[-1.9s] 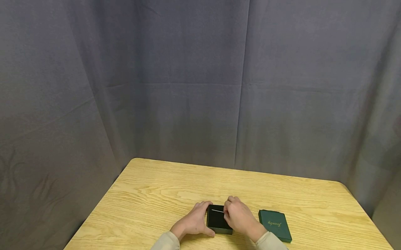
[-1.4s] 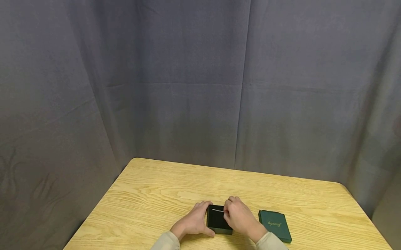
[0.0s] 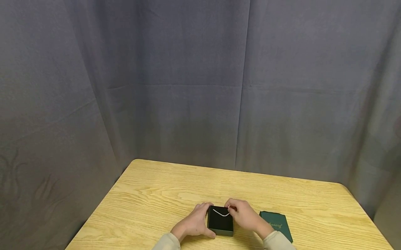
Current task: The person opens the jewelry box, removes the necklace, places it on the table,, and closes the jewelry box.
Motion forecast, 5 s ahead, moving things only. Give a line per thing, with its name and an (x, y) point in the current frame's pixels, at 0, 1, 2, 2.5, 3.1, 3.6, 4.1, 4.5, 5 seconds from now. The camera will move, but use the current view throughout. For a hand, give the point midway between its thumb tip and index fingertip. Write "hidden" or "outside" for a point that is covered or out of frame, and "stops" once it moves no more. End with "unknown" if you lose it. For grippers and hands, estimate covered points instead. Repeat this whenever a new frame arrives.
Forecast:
thin silver chain necklace: (222, 215) (221, 214) (223, 208) stops
left hand: (216, 214) (216, 214) (216, 212) (217, 207) stops
right hand: (225, 203) (225, 203) (227, 197) (228, 194) (228, 194) (228, 195) (228, 197) (226, 201) (226, 201)

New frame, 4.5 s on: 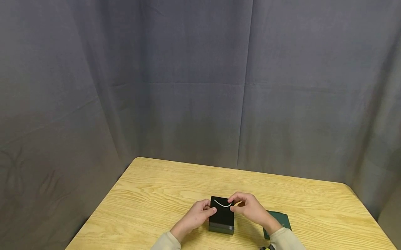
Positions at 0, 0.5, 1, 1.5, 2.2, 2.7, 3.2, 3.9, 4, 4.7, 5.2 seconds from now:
thin silver chain necklace: (223, 206) (223, 205) (224, 199) (225, 198) (226, 197) (230, 195) (234, 191) (236, 190) (235, 190) (239, 188) (243, 188)
right hand: (228, 200) (227, 200) (230, 196) (232, 194) (233, 193) (237, 189) (241, 183) (245, 180) (245, 180) (248, 178) (254, 176)

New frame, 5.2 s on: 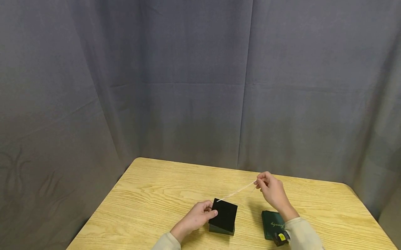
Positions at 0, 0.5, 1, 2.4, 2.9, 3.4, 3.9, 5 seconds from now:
thin silver chain necklace: (243, 188) (246, 189) (247, 188) (251, 187) (252, 188) (285, 191) (306, 192) (292, 194)
right hand: (255, 176) (261, 176) (265, 174) (273, 172) (275, 172) (282, 175) (277, 183) (261, 193)

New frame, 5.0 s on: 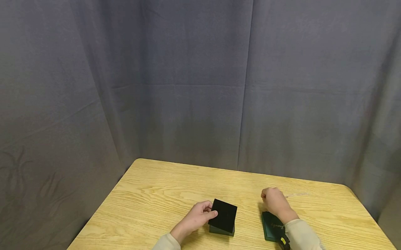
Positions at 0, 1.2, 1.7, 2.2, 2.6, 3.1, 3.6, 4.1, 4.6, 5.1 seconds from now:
thin silver chain necklace: (292, 195) (283, 198) stops
right hand: (261, 194) (253, 200) (247, 197) (239, 196) (235, 196) (231, 197) (231, 201) (233, 201) stops

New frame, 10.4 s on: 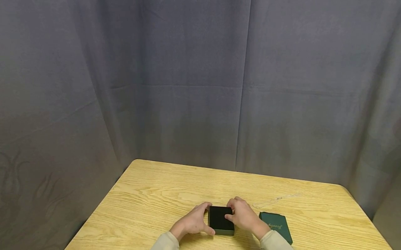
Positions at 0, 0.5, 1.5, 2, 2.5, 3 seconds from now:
right hand: (225, 208) (224, 208) (221, 214) stops

